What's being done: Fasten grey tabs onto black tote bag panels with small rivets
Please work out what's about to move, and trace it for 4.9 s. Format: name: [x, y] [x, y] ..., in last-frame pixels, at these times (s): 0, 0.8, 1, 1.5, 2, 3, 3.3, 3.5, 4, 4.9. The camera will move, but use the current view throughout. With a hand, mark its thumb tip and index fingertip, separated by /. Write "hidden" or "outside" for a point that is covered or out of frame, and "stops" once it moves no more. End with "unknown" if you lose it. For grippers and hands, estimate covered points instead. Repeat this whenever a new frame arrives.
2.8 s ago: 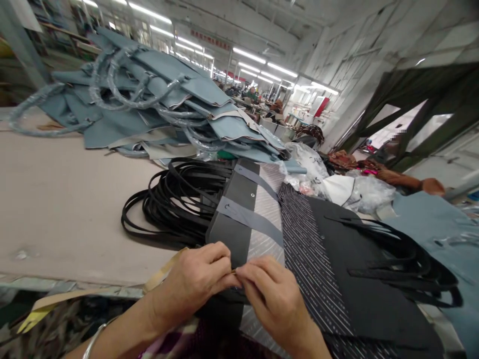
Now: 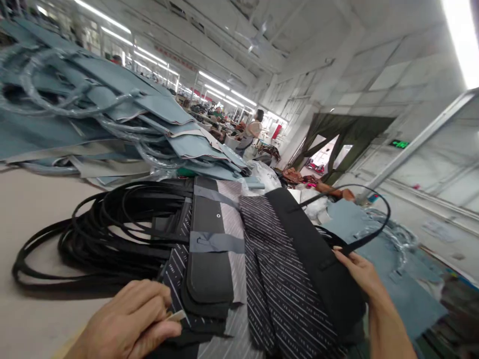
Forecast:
tan tape strip: hidden [163, 314] [65, 348] [92, 329] [93, 328] [70, 348] [60, 357] outside [56, 353] [89, 335]
black tote panel with striped lining: [307, 264] [266, 257] [266, 257] [266, 257] [266, 257] hidden hidden hidden hidden hidden
black tote panel with striped lining: [216, 239] [216, 239] [216, 239] [216, 239] [216, 239] [285, 249] [309, 268] [296, 265] stops
right hand: [334, 253]/[334, 257] [184, 313]/[173, 325] [188, 292]/[180, 301] [217, 215]/[219, 219] [216, 218]/[223, 218] [319, 231]/[313, 231] [343, 264]/[350, 277] [301, 278]/[301, 272] [184, 316]/[172, 327] [218, 225]/[222, 229]

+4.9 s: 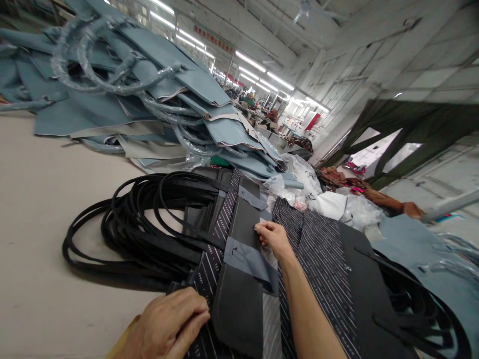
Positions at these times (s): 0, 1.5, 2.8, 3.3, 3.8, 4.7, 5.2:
tan tape strip: [123, 339] hidden [197, 356] [113, 349] [120, 337] hidden hidden
black tote panel with striped lining: [249, 264] [359, 303] [352, 300] [352, 300] [352, 300] [352, 300] hidden
black tote panel with striped lining: hidden [250, 282] [250, 282] [250, 282] [250, 282] [240, 251] [364, 297]
left hand: [202, 315]/[203, 323] [204, 316]/[203, 317] outside/[195, 346] [208, 322]/[207, 331] [202, 312]/[202, 318] unknown
right hand: [254, 226]/[257, 230] [406, 275]/[394, 263] [216, 358]/outside [261, 245]/[261, 247] [251, 237]/[261, 237] [245, 251]/[241, 247] [416, 272]/[401, 271]

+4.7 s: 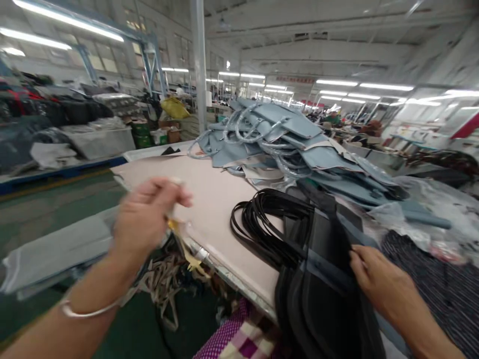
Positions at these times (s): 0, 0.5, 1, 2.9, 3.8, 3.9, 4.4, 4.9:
tan tape strip: [178, 231] [230, 257] [276, 280] [259, 270] [262, 275] [332, 308] [341, 320] [266, 277]
black tote panel with striped lining: [352, 261] outside outside outside outside outside hidden hidden
black tote panel with striped lining: hidden [342, 284] [342, 284] [342, 284] [410, 295] [447, 306] outside outside
right hand: [359, 262]/[352, 260] outside unknown

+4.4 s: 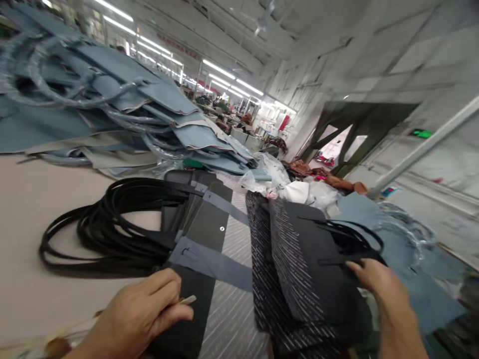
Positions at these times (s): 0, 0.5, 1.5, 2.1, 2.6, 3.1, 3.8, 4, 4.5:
tan tape strip: [186, 301] [64, 337] [81, 322] [62, 340] outside [49, 345] [42, 337] [51, 328] [73, 320]
black tote panel with striped lining: [314, 259] [286, 248] [286, 248] [286, 248] hidden hidden hidden hidden hidden
black tote panel with striped lining: [213, 259] [213, 259] [213, 259] [215, 246] [278, 250] [297, 258] stops
left hand: [192, 306]/[173, 309] [191, 304]/[171, 308] [175, 278]/[177, 287] [170, 284]/[177, 287] [146, 323]/[136, 334] [180, 300]/[162, 311] [172, 288]/[173, 289] [170, 276]/[172, 288] [173, 279]/[172, 293]
right hand: [344, 250]/[352, 260] [190, 298]/[182, 300] [217, 227]/[223, 229] [159, 251]/[165, 239] [282, 210]/[283, 211] [337, 247]/[341, 246] [186, 286]/[177, 294] [187, 270]/[181, 278] [215, 217]/[218, 222]

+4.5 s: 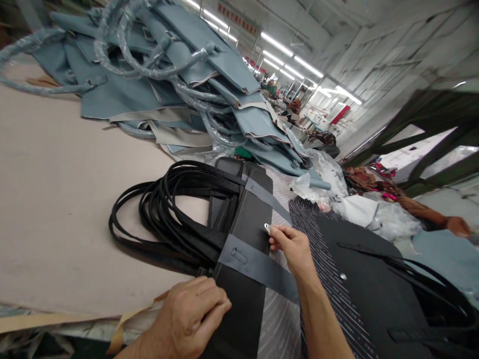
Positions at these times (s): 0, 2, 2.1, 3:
tan tape strip: [127, 322] hidden hidden outside
black tote panel with striped lining: [256, 261] [350, 300] [357, 318] [344, 294]
right hand: [269, 230]/[268, 233] [444, 321]/[464, 342] [442, 329]/[448, 334] unknown

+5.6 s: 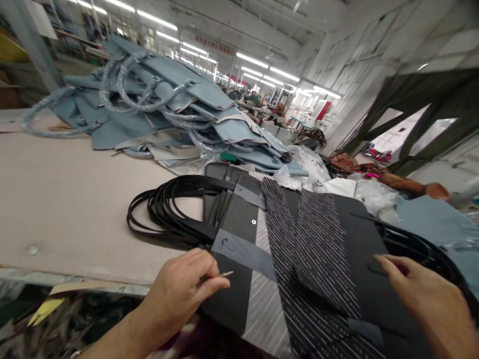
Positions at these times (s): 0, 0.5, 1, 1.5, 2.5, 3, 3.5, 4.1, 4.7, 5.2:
tan tape strip: [101, 287] [93, 276] [106, 268] [103, 267] [183, 244] [144, 261] [68, 296] hidden hidden outside
black tote panel with striped lining: [344, 254] [332, 243] [332, 243] [332, 243] [332, 243] hidden hidden hidden hidden hidden
black tote panel with striped lining: [243, 254] [243, 254] [243, 254] [243, 254] [247, 233] [245, 248] [239, 286] stops
left hand: [229, 274]/[212, 283] [219, 271]/[209, 277] [220, 262]/[225, 269] [215, 249]/[214, 262] [179, 250]/[190, 246] unknown
right hand: [358, 255]/[361, 254] [231, 271]/[222, 274] [242, 240]/[241, 244] [250, 221]/[254, 223] [243, 217]/[242, 220] unknown

